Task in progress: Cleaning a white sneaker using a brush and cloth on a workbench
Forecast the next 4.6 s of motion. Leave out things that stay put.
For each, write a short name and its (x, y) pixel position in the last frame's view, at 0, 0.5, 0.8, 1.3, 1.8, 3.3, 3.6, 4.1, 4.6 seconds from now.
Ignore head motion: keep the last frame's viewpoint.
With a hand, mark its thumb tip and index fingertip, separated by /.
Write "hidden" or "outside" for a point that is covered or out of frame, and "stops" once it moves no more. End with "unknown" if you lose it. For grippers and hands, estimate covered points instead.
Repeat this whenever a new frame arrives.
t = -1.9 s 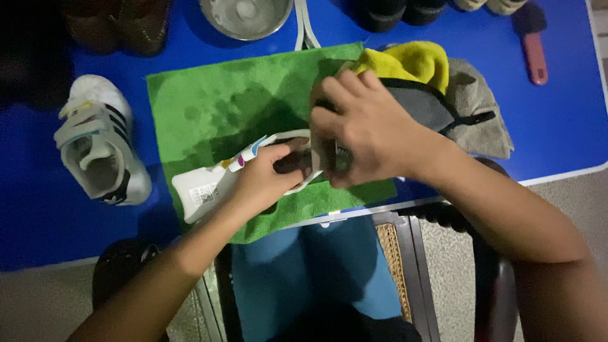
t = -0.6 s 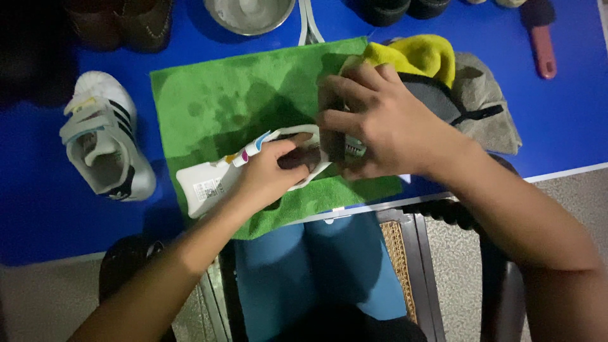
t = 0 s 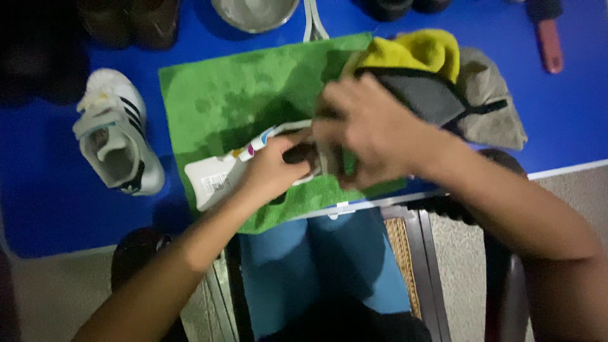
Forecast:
rectangular wooden brush: (328, 152) (341, 139) (341, 140) (339, 142) (338, 142) (349, 138) (340, 115) (346, 114) (349, 117)
left hand: (308, 164)/(319, 148) (315, 159)/(320, 139) (315, 159)/(318, 133) (312, 160)/(321, 134) (309, 162)/(320, 144) (312, 163)/(323, 144) (317, 161)/(321, 132) (314, 164)/(307, 132) (311, 163)/(306, 128)
right hand: (343, 185)/(319, 140) (350, 178)/(338, 122) (352, 176)/(343, 127) (351, 178)/(345, 132) (357, 182)/(347, 140) (368, 176)/(355, 137) (357, 147)/(350, 111) (370, 146)/(369, 117) (370, 152)/(369, 117)

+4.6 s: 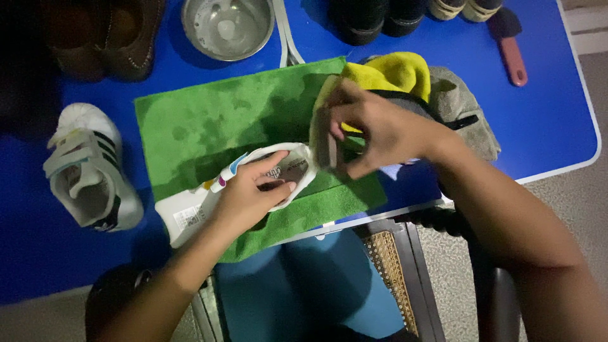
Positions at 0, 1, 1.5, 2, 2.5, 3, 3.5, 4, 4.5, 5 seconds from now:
white sneaker with black stripes: (239, 191) (235, 182) (239, 182) (237, 187) (237, 185) (239, 179) (231, 177) (232, 157) (225, 174) (231, 181)
rectangular wooden brush: (326, 143) (314, 131) (320, 132) (313, 153) (316, 154) (316, 152) (315, 149) (310, 126) (300, 152) (300, 152)
yellow and gray cloth: (391, 87) (391, 87) (391, 87) (391, 87) (391, 87) (391, 87) (391, 87) (391, 87) (363, 107) (419, 122)
left hand: (292, 187)/(286, 152) (267, 189)/(267, 147) (267, 186)/(265, 148) (254, 185)/(270, 153) (223, 179)/(272, 150) (183, 177)/(276, 151) (207, 169)/(266, 145) (140, 181)/(230, 123) (171, 151)/(219, 125) (189, 141)/(233, 121)
right hand: (349, 176)/(345, 142) (328, 164)/(314, 110) (334, 172)/(318, 116) (325, 184)/(308, 129) (329, 185)/(312, 130) (327, 188)/(315, 131) (326, 184)/(313, 130) (317, 155)/(305, 111) (346, 120)/(350, 65) (452, 104)/(430, 61)

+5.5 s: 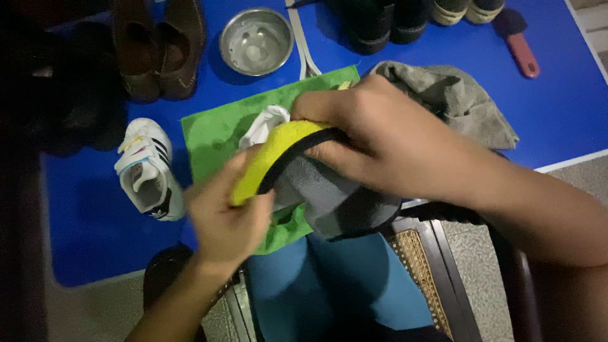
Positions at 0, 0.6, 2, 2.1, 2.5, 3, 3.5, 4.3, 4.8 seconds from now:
white sneaker with black stripes: (264, 133) (264, 133) (249, 195) (247, 198) (252, 193) (256, 193) (257, 188) (255, 189) (268, 186)
yellow and gray cloth: (309, 176) (303, 184) (292, 158) (291, 160) (290, 162) (283, 162) (294, 154) (281, 158) (287, 157)
left hand: (266, 174)/(266, 155) (275, 193)/(264, 214) (255, 132)/(256, 124) (252, 133)/(254, 122) (253, 129)/(251, 129) (256, 135)/(252, 129) (253, 134)/(253, 130) (248, 134)/(252, 124) (258, 123)/(260, 129)
right hand: (295, 150)/(305, 149) (349, 165)/(358, 168) (278, 116)/(280, 116) (276, 119)/(275, 116) (271, 121)/(267, 114) (278, 116)/(277, 115) (268, 122)/(269, 115) (273, 124)/(277, 115) (276, 108)/(279, 114)

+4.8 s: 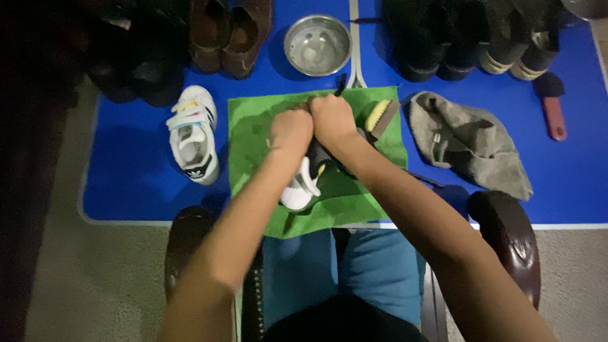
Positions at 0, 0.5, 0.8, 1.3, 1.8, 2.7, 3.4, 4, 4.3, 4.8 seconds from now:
yellow and gray cloth: (323, 155) (322, 153) (319, 154) (314, 154) (318, 155) (319, 144) (318, 140) (312, 134) (314, 137) (329, 144)
left hand: (301, 118)/(300, 125) (301, 118)/(299, 125) (295, 118)/(295, 117) (293, 122)/(295, 120) (292, 125)/(296, 109) (297, 132)/(296, 107) (313, 126)/(298, 98) (296, 126)/(289, 124) (300, 123)/(306, 106) (303, 123)/(301, 119)
right hand: (321, 109)/(321, 115) (318, 112)/(320, 118) (319, 121)/(316, 115) (319, 111)/(317, 112) (315, 124)/(320, 121) (315, 117)/(317, 114) (312, 133)/(321, 117) (324, 118)/(322, 116) (322, 113)/(320, 114) (320, 120)/(322, 119)

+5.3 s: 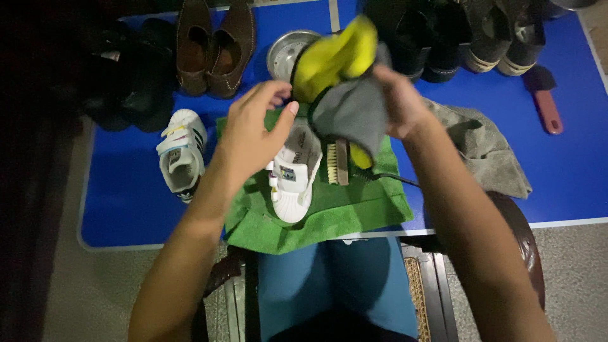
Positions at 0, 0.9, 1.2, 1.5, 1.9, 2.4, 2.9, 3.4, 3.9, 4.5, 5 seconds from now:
white sneaker with black stripes: (295, 173) (293, 170) (310, 174) (316, 196) (308, 164) (284, 166) (298, 181) (309, 184) (273, 166) (310, 184) (303, 188)
yellow and gray cloth: (344, 90) (384, 127) (382, 126) (353, 155) (372, 151) (352, 180) (372, 202) (372, 150) (334, 198) (359, 153) (368, 195)
left hand: (294, 106)/(291, 88) (304, 145)/(309, 136) (322, 179)/(319, 166) (326, 215)/(315, 213) (321, 185)/(316, 185) (305, 194)/(301, 194) (312, 208)/(318, 197) (314, 203)/(317, 189) (313, 196)/(312, 178) (310, 199)/(314, 178) (301, 197)/(304, 181)
right hand: (371, 63)/(349, 76) (414, 88)/(375, 106) (407, 91)/(369, 107) (360, 148)/(346, 143) (375, 150)/(365, 135) (346, 210)/(338, 204) (397, 183)/(375, 161) (359, 155)/(368, 147) (378, 228)/(351, 186) (355, 183)/(352, 181) (375, 191)/(346, 176)

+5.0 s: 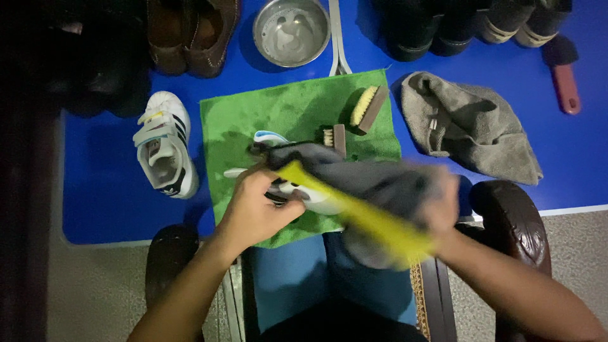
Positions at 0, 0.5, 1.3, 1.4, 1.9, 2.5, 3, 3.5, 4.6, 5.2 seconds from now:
white sneaker with black stripes: (295, 185) (299, 171) (296, 173) (298, 175) (269, 162) (263, 144) (271, 144) (278, 158) (274, 195) (270, 194)
yellow and gray cloth: (369, 201) (403, 144) (385, 188) (420, 128) (368, 146) (379, 138) (377, 150) (415, 134) (443, 115) (494, 207)
left hand: (293, 196)/(296, 178) (290, 177)/(295, 156) (276, 164)/(280, 144) (277, 165)/(275, 146) (250, 142)/(249, 127) (258, 161)/(252, 137) (261, 174)/(258, 160) (262, 180)/(256, 164) (224, 201)/(263, 196) (222, 193)/(259, 189)
right hand: (377, 197)/(343, 178) (437, 138)/(419, 128) (419, 165)/(419, 155) (438, 109)/(426, 100) (387, 163)/(382, 155) (400, 172)/(391, 138) (399, 173)/(390, 168) (435, 119)/(428, 111) (563, 74)/(524, 26) (604, 162)/outside

